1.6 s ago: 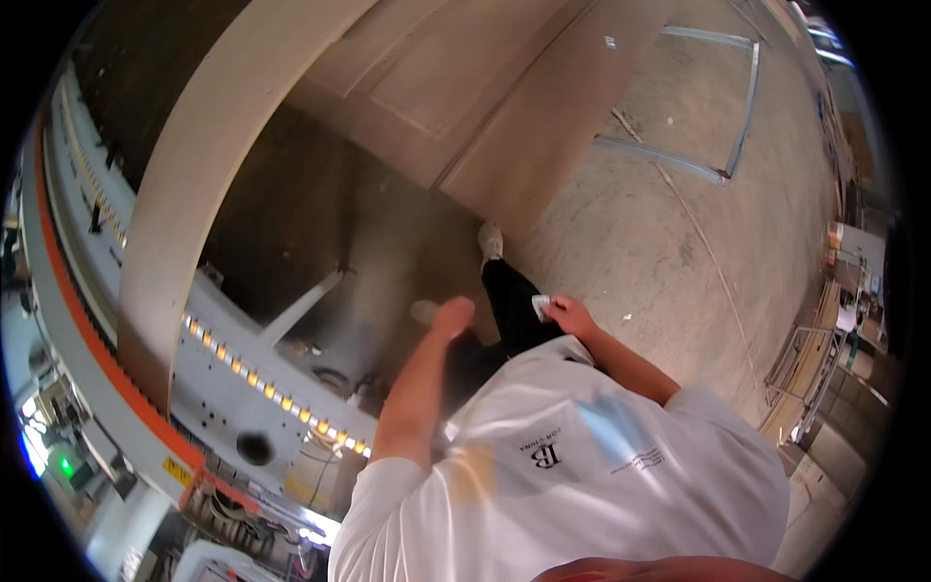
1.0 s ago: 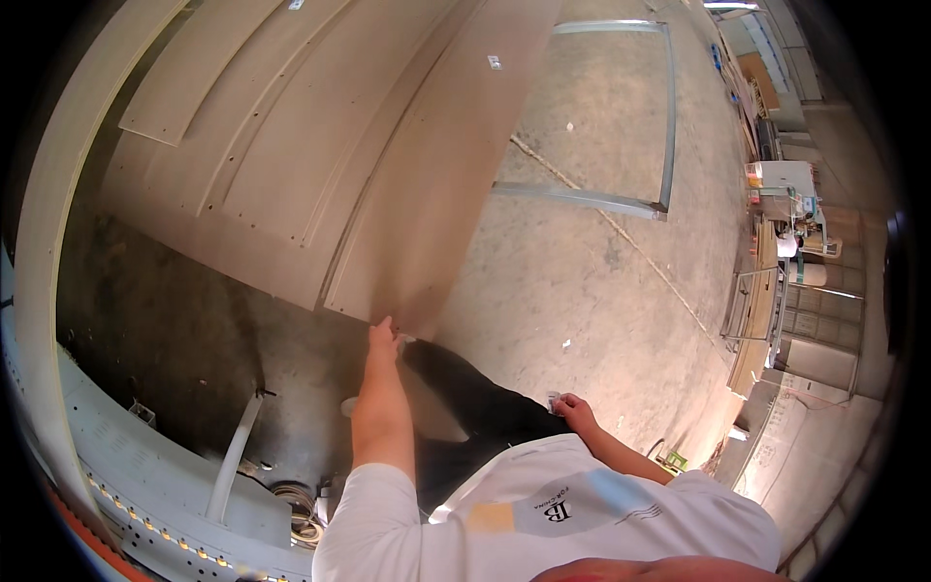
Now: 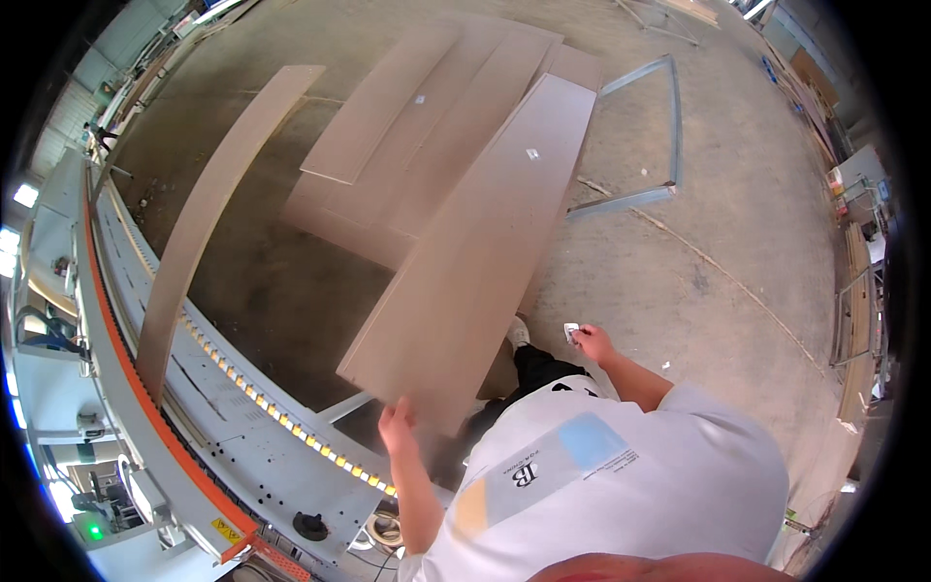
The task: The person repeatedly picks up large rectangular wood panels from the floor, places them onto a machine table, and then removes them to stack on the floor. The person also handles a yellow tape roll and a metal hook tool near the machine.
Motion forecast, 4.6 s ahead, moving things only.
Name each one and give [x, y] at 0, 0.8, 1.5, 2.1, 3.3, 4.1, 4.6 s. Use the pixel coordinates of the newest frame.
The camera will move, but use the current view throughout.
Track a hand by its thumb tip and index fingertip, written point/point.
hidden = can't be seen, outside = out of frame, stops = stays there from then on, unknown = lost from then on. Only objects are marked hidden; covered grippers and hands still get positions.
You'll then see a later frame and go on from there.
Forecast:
long brown wood panel: [477, 240] [453, 329] [424, 328] [410, 406] [362, 463] [315, 424] [269, 401]
small white label sticker: [572, 333] [544, 303] [538, 266] [543, 245] [510, 280] [443, 249] [487, 323]
left hand: [404, 398]/[403, 411] [372, 548]/[352, 555] [403, 512]/[378, 519] [398, 505]/[376, 512] [352, 557]/[376, 569] [304, 528]/[329, 543] [281, 503]/[298, 516]
right hand: [575, 333]/[574, 338] [543, 304]/[543, 308] [538, 268]/[533, 274] [533, 248]/[526, 256] [505, 285]/[502, 291] [441, 252]/[440, 255] [493, 324]/[493, 324]

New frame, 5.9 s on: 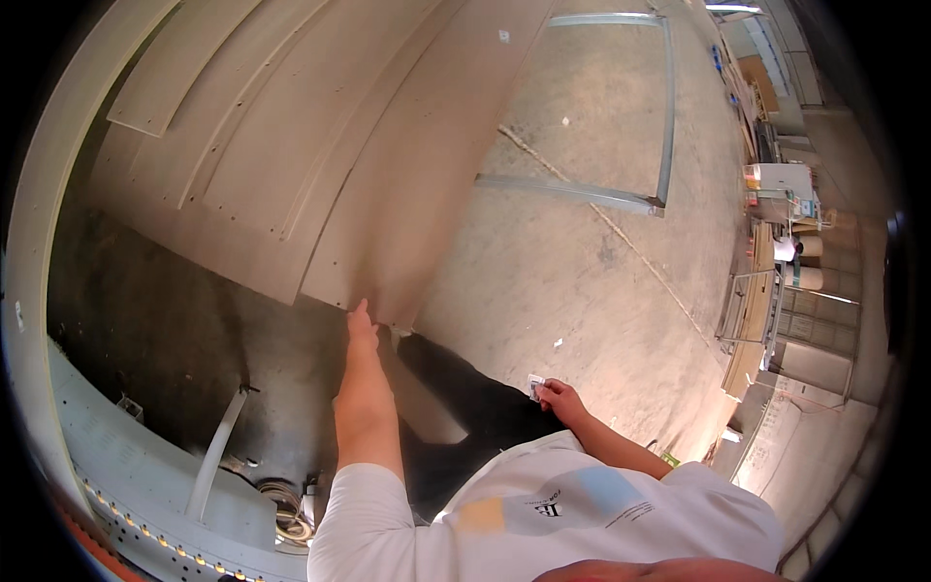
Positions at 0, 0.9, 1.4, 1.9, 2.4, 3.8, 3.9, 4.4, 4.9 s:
long brown wood panel: [415, 160] [394, 208] [321, 391] [305, 390] [327, 418] [269, 533] [269, 537] [266, 537] [239, 537]
small white label sticker: [537, 387] [476, 396] [439, 390] [442, 339] [436, 274] [402, 388] [391, 402] [377, 382] [343, 393]
left hand: [364, 298]/[360, 305] [315, 400]/[318, 398] outside outside outside outside outside outside outside
right hand: [538, 389]/[537, 396] [479, 400]/[477, 400] [443, 391]/[443, 392] [445, 343]/[443, 344] [435, 281]/[433, 278] [399, 395]/[394, 390] [388, 408]/[385, 402] [374, 388]/[370, 390] [336, 401]/[334, 394]

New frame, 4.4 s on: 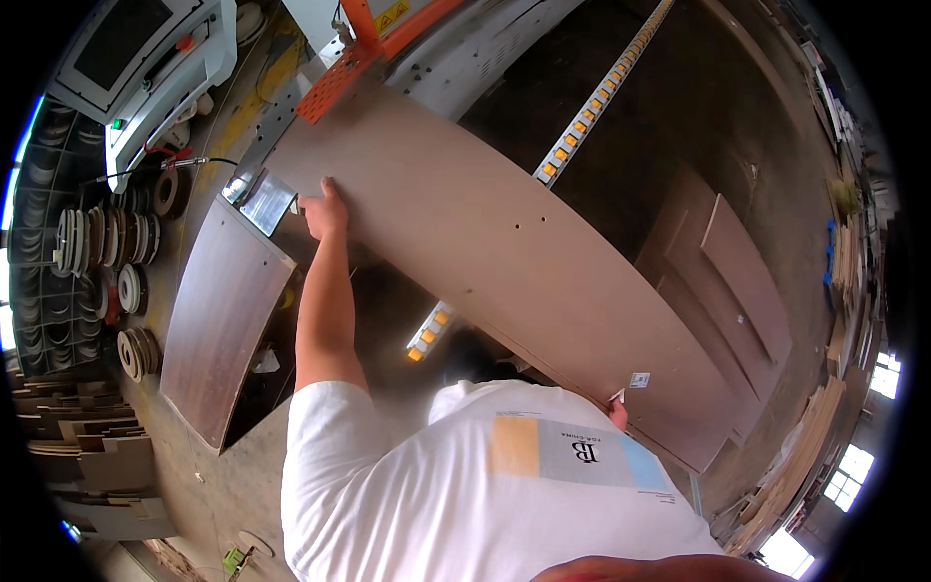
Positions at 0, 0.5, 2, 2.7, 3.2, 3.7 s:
long brown wood panel: [524, 269] [543, 250] [795, 300] stops
long brown wood panel: [707, 356] [707, 356] [707, 356] [707, 356] [709, 363] [696, 387]
small white label sticker: [617, 397] [630, 384] [565, 454] [520, 485] [536, 457] [531, 457]
left hand: [327, 178]/[301, 197] [341, 158]/[313, 180] [576, 345]/[575, 346] [608, 327]/[606, 331] [628, 322]/[620, 315] [619, 345]/[613, 346]
right hand: [615, 395]/[603, 389] [626, 380]/[619, 375] [564, 456]/[559, 455] [521, 483]/[516, 481] [537, 458]/[533, 456] [531, 459]/[527, 458]

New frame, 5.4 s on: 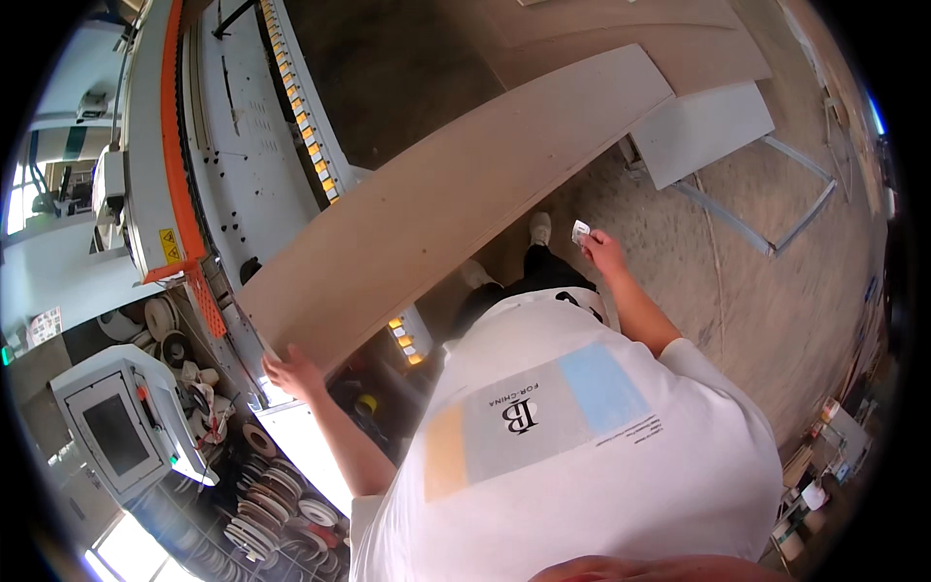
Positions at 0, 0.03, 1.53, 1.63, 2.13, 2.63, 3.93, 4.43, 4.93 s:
long brown wood panel: [465, 186] [463, 186] [465, 193] [466, 195] [465, 189] [471, 181] [459, 207] [425, 209] [416, 204]
small white label sticker: [580, 233] [578, 230] [502, 163] [501, 161] [497, 155] [297, 8] stops
left hand: [286, 352]/[269, 352] [296, 345]/[272, 348] [305, 339]/[273, 348] [305, 342]/[273, 350] [305, 343]/[273, 350] [304, 342]/[272, 348] [352, 301]/[330, 287] [293, 322]/[274, 320] [280, 317]/[264, 316]
right hand: [580, 235]/[579, 240] [579, 233]/[578, 238] [512, 141]/[519, 138] [501, 173]/[504, 149] [493, 188]/[499, 151] [502, 211]/[504, 174] [635, 164]/[619, 169] [586, 195]/[571, 205] [550, 181]/[546, 196]

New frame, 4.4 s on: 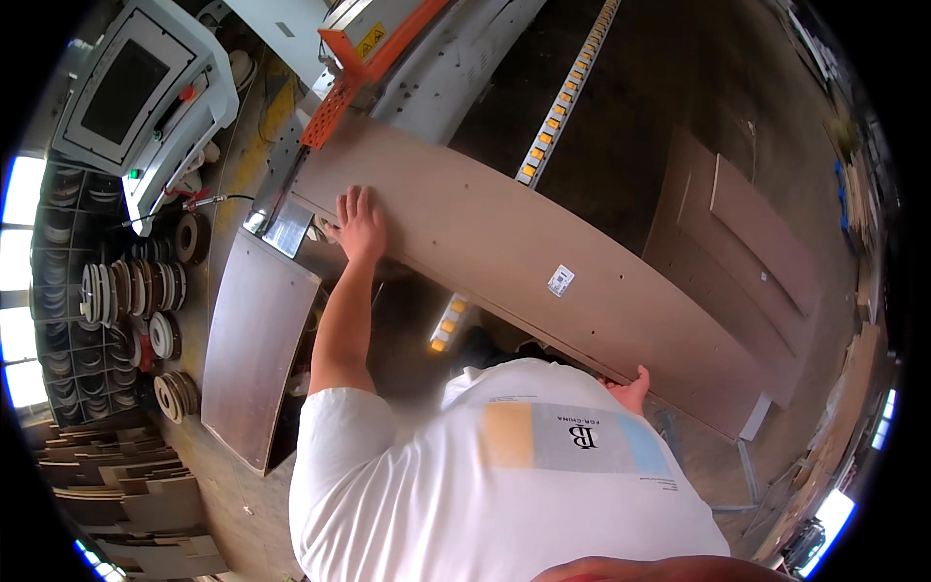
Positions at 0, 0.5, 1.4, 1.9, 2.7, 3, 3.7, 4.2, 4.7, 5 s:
long brown wood panel: [545, 259] [544, 250] [569, 166] [642, 101] stops
metal air blow gun with hook and hose: [186, 205] [186, 205] [186, 205] [200, 202] [328, 110] [463, 119] [568, 292] [601, 329] [619, 351] [629, 356]
left hand: [376, 210]/[363, 191] [370, 194]/[357, 178] [344, 147]/[342, 142] [215, 204]/[207, 200] [317, 130]/[305, 117] [438, 133]/[425, 117] [535, 289]/[533, 269] [562, 324]/[568, 308] [578, 343]/[592, 331] [595, 353]/[604, 335]
right hand: [640, 364]/[622, 360] [636, 336]/[618, 339] [666, 266]/[656, 278] [629, 328]/[626, 331] [597, 348]/[596, 348] [593, 407]/[590, 408] [586, 404]/[578, 403] [586, 409]/[575, 413] [577, 411]/[569, 411] [568, 420]/[560, 419]

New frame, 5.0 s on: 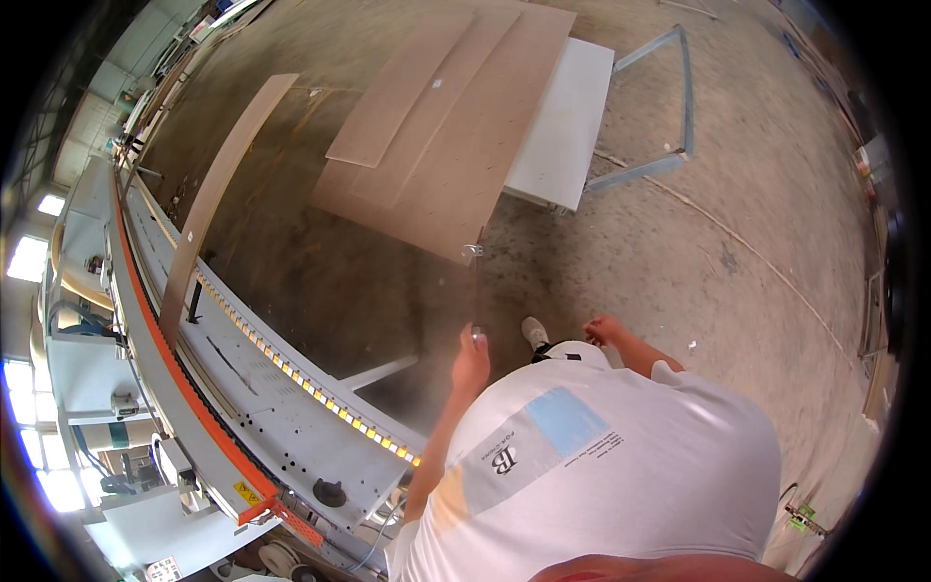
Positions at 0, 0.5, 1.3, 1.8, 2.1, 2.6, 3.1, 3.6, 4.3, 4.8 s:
metal air blow gun with hook and hose: [474, 320] [475, 295] [448, 386] [432, 472] outside outside outside hidden hidden hidden
left hand: [484, 341]/[471, 327] [478, 317]/[467, 303] [452, 397]/[450, 399] [459, 479]/[447, 472] [387, 575]/[379, 570] outside outside [382, 434]/[383, 427] [409, 303]/[410, 303] [395, 242]/[398, 243]
right hand: [583, 326]/[583, 332] [583, 321]/[585, 325] [574, 307]/[578, 317] [457, 296]/[463, 305] [468, 343]/[476, 344] [500, 318]/[505, 316] [480, 351]/[485, 348] [505, 318]/[509, 320] [567, 287]/[570, 291] [535, 290]/[536, 298]

